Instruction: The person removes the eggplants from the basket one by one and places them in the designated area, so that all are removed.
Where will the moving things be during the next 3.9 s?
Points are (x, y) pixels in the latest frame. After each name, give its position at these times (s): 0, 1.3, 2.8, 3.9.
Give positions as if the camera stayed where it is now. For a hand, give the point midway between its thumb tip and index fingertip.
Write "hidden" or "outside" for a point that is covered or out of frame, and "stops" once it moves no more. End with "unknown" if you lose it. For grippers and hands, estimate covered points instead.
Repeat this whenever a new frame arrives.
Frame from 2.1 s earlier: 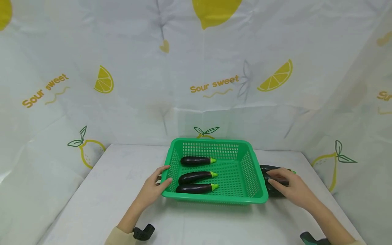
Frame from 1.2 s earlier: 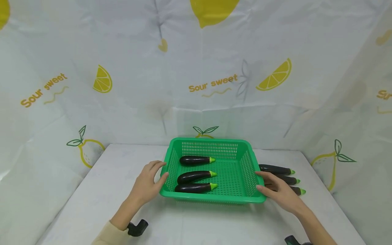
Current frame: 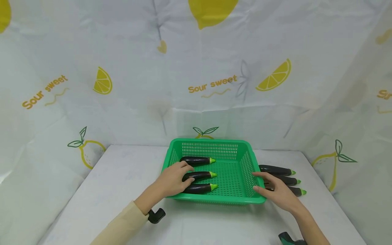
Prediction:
dark purple eggplant: (196, 189) (198, 186) (186, 170) (154, 159)
left hand: (199, 177) (207, 188) (193, 171) (160, 161)

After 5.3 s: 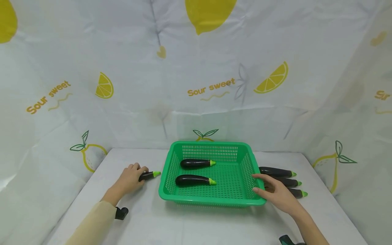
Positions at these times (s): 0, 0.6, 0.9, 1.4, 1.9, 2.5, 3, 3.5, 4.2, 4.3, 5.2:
left hand: (149, 177) (150, 175) (152, 171) (160, 161) (178, 160) (193, 165) (202, 171) (205, 174) (203, 177) (203, 178) (205, 175)

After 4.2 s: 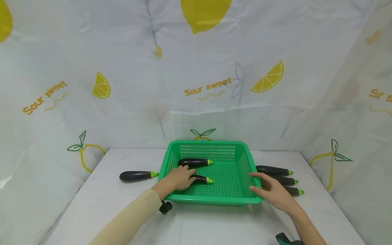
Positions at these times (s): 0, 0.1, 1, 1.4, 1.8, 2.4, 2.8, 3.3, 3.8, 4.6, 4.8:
dark purple eggplant: (194, 179) (194, 179) (196, 175) (195, 173) (190, 166) (179, 163) (167, 160) (153, 160) (143, 164) (139, 177) (139, 179)
left hand: (201, 177) (201, 177) (203, 175) (201, 172) (196, 166) (184, 161) (173, 161) (158, 161) (149, 164) (146, 178) (146, 180)

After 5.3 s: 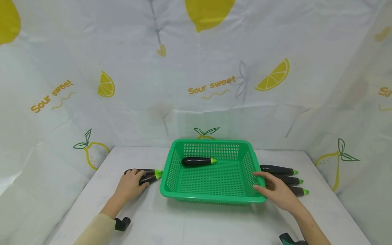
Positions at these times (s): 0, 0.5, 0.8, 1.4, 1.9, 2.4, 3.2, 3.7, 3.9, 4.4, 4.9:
left hand: (149, 180) (150, 178) (151, 174) (164, 162) (177, 156) (192, 150) (210, 150) (214, 155) (213, 157) (211, 162) (215, 162)

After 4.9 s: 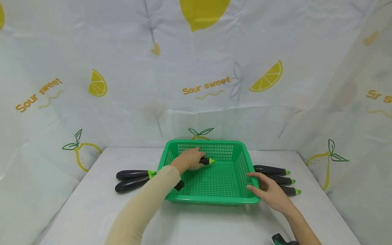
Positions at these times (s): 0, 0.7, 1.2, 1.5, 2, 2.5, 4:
dark purple eggplant: (197, 161) (198, 160) (193, 158) (189, 159) (176, 163) (160, 162) (138, 185)
left hand: (210, 163) (212, 163) (205, 160) (200, 161) (187, 163) (171, 162) (151, 181)

